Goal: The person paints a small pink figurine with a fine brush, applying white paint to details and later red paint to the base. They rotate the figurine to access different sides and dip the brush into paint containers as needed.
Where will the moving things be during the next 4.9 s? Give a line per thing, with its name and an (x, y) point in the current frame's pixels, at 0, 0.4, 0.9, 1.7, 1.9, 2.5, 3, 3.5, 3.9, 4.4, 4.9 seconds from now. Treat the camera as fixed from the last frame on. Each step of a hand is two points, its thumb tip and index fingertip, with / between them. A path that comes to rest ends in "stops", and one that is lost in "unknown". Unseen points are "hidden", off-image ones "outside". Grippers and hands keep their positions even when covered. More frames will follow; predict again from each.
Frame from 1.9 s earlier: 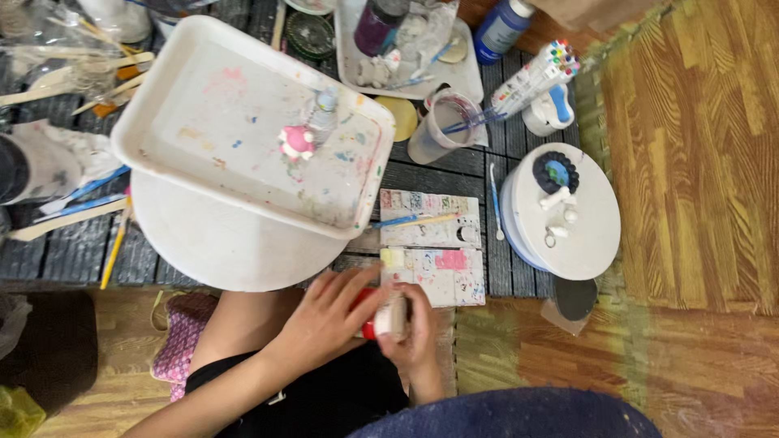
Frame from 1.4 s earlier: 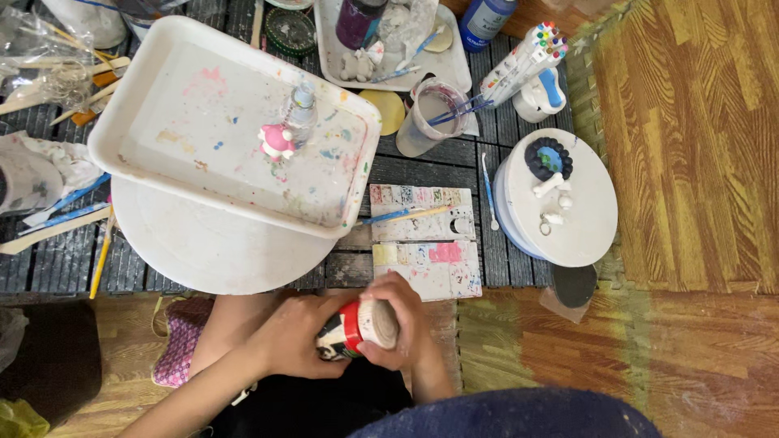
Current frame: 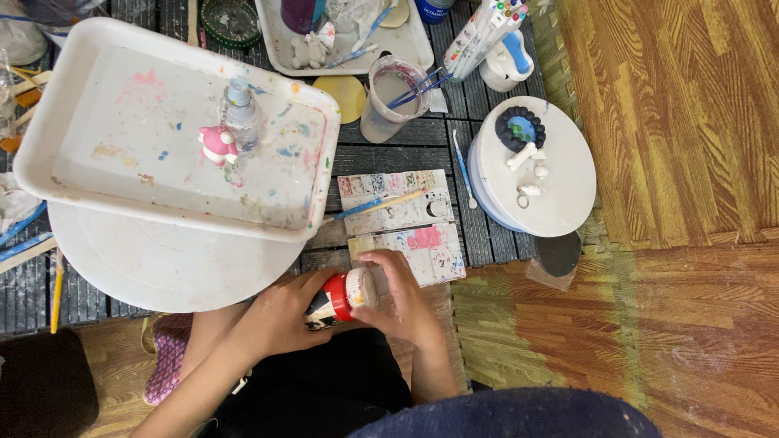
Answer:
red paint jar: (326, 303) (304, 318) (230, 324) (287, 299) (303, 299) (255, 270) (288, 252) (288, 251) (291, 251) (290, 251) (284, 261)
white jar lid with red paint inside: (362, 290) (344, 301) (283, 297) (340, 268) (366, 268) (326, 253) (329, 240) stops
wooden stick tool with pink tip: (397, 202) (397, 202) (397, 202) (397, 202) (397, 202) (397, 202) (397, 202) (397, 202) (411, 194) (447, 199) (426, 217)
left hand: (336, 330)/(333, 268) (302, 357)/(311, 283) (243, 359)/(254, 286) (286, 338)/(301, 271) (296, 340)/(313, 276) (269, 310)/(265, 242) (302, 288)/(300, 238) (304, 286)/(300, 237) (307, 286)/(301, 237) (305, 286)/(302, 237) (298, 300)/(296, 245)
right hand: (354, 310)/(364, 257) (350, 336)/(349, 297) (277, 340)/(259, 285) (332, 295)/(324, 253) (365, 301)/(362, 275) (314, 274)/(333, 254) (410, 209)/(411, 203) (412, 195)/(411, 185) (426, 199)/(426, 191) (434, 209)/(436, 199) (410, 225)/(416, 214)

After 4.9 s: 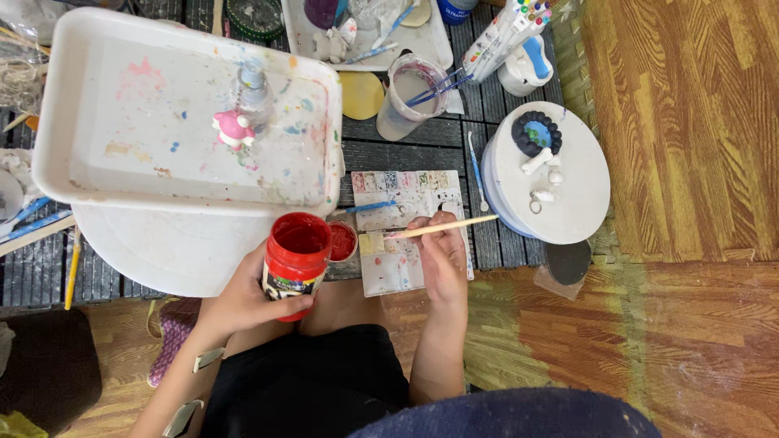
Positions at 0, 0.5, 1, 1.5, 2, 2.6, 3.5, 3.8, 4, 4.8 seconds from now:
red paint jar: (296, 264) (267, 270) (281, 272) (300, 303) (308, 296) stops
wooden stick tool with pink tip: (443, 226) (427, 230) (410, 260) (376, 285) (355, 306) (353, 291) (429, 249) (407, 252) stops
left hand: (309, 304)/(308, 248) (284, 312)/(280, 250) (298, 317)/(295, 248) (302, 340)/(316, 269) (309, 335)/(319, 260) (310, 337)/(319, 261) (312, 331)/(312, 256) stops
right hand: (424, 232)/(431, 222) (425, 230)/(425, 214) (405, 263)/(398, 255) (361, 288)/(363, 264) (342, 293)/(344, 289) (345, 291)/(343, 283) (421, 250)/(426, 240) (402, 253)/(408, 246) (397, 256)/(403, 249) (395, 255)/(399, 250)

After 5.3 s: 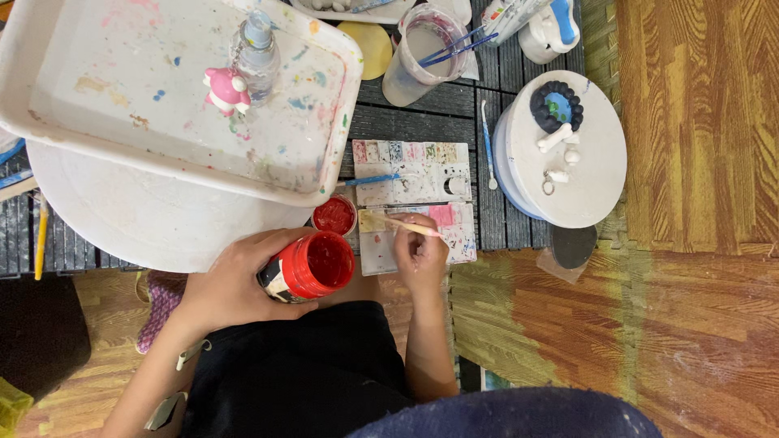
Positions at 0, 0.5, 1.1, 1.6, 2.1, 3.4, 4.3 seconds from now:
wooden stick tool with pink tip: (408, 225) (409, 233) (413, 230) (412, 230) (412, 231) (407, 242) (412, 242)

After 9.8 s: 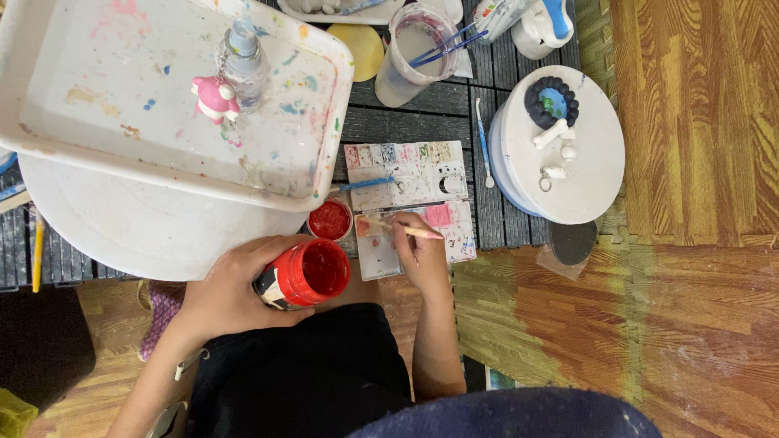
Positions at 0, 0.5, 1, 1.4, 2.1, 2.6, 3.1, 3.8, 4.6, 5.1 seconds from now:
red paint jar: (302, 274) (301, 273) (303, 274) (302, 274) (301, 273) (300, 275) (242, 251) (219, 253) (229, 255) (230, 256)
wooden stick tool with pink tip: (407, 229) (407, 230) (407, 235) (412, 237) (403, 237) (406, 240) (453, 233) (403, 255) (403, 251) (404, 243)
left hand: (305, 316)/(310, 239) (305, 315)/(310, 240) (306, 314)/(310, 237) (305, 315)/(310, 238) (304, 315)/(309, 240) (304, 316)/(309, 239) (265, 305)/(262, 232) (240, 299)/(238, 220) (254, 304)/(248, 224) (254, 305)/(250, 226)
right hand: (397, 225)/(393, 223) (397, 225)/(390, 223) (397, 229)/(390, 226) (397, 230)/(391, 231) (396, 231)/(391, 229) (395, 229)/(390, 232) (468, 229)/(449, 229) (396, 249)/(397, 246) (390, 245)/(388, 241) (396, 237)/(395, 233)

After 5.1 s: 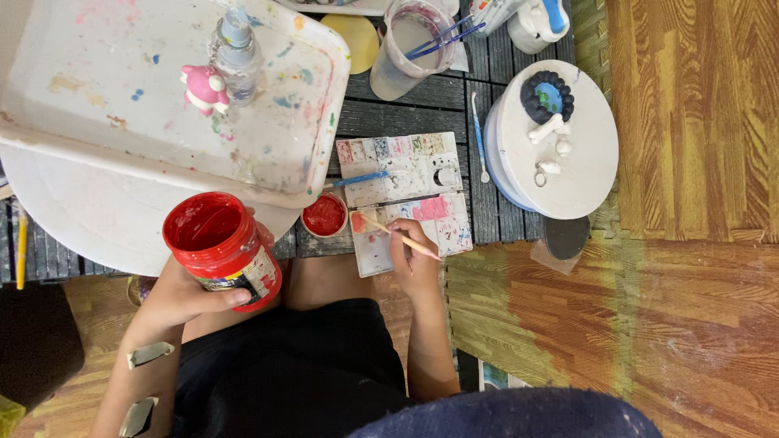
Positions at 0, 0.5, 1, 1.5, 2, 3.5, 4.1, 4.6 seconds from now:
red paint jar: (225, 251) (227, 251) (226, 251) (226, 249) (226, 249) (237, 252) (250, 252) (254, 249)
wooden stick tool with pink tip: (402, 238) (392, 237) (395, 242) (397, 244) (397, 257) (412, 232) (344, 173) (301, 117)
left hand: (250, 300)/(246, 220) (251, 300)/(247, 220) (251, 299)/(248, 220) (252, 301)/(248, 217) (250, 299)/(244, 218) (260, 299)/(254, 224) (269, 297)/(271, 237) (270, 293)/(269, 227)
right hand: (394, 233)/(393, 229) (384, 232)/(383, 226) (387, 236)/(386, 233) (385, 236)/(382, 232) (385, 249)/(382, 245) (436, 224)/(418, 227) (350, 173)/(349, 172) (315, 115)/(311, 121)

